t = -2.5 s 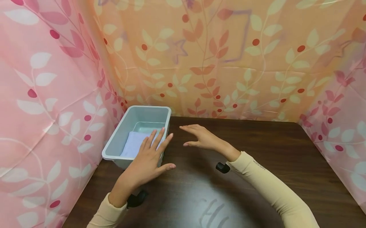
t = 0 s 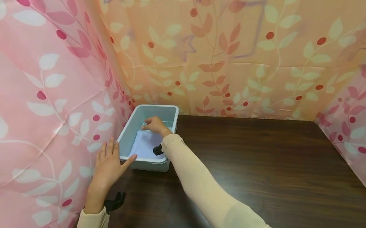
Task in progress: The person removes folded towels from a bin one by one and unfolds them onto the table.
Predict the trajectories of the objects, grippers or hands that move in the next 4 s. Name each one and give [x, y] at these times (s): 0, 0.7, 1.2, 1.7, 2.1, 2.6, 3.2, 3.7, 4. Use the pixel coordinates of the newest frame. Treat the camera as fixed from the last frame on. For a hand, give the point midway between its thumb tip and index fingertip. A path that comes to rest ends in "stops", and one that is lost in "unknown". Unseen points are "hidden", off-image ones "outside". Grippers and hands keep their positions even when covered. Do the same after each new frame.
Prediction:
lavender towel: [146, 146] [146, 146] [146, 146] [146, 146] [145, 146] [145, 145] [146, 141] [142, 130] [149, 129]
right hand: [141, 125] [138, 124] [137, 127] [137, 129] [136, 133] [137, 132] [136, 122] [132, 105] [139, 91]

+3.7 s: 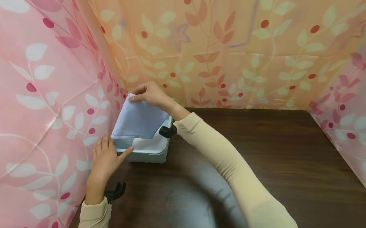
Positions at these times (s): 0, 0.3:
lavender towel: [139, 119] [146, 113]
right hand: [127, 98] [133, 82]

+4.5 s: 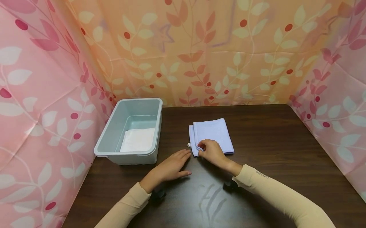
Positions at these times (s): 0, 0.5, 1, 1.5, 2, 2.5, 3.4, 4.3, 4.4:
lavender towel: [211, 136] [211, 136] [211, 136] [211, 136] [210, 137] [217, 136] [228, 137] stops
right hand: [199, 151] [198, 151] [199, 149] [200, 148] [213, 140] [237, 135] [269, 143] [267, 149] [266, 150]

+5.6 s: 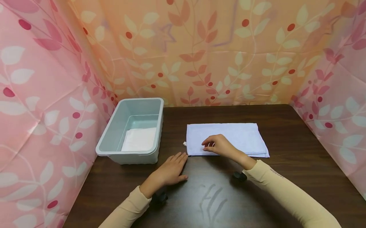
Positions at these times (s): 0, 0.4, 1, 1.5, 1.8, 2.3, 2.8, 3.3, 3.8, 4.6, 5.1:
lavender towel: [227, 139] [227, 139] [226, 139] [226, 139] [227, 139] [225, 140] [222, 139] [221, 140] [218, 142] stops
right hand: [203, 148] [188, 156] [187, 154] [190, 146] [194, 139] [199, 127] [203, 114] [206, 112] [218, 111] [251, 155] [255, 152]

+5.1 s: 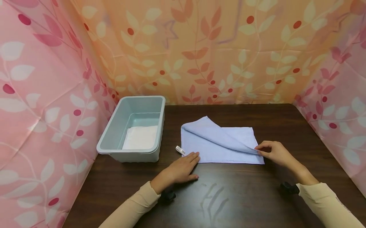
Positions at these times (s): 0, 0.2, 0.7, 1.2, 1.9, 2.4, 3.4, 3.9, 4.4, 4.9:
lavender towel: [220, 142] [220, 142] [221, 141] [220, 142] [220, 144] [220, 143] [220, 149] stops
right hand: [257, 152] [259, 144] [260, 124] [255, 120] [252, 123] [249, 124] [246, 127] unknown

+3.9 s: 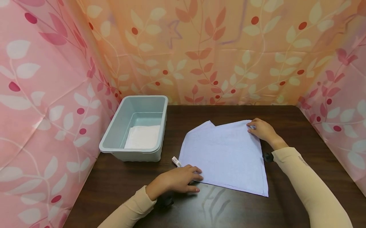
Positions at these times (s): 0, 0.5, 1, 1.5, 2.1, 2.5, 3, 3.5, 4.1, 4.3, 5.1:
lavender towel: [222, 153] [223, 153] [222, 153] [222, 153] [222, 151] [221, 148] [220, 148] [222, 149] [219, 147] [217, 146] [211, 143]
left hand: [201, 186] [201, 178] stops

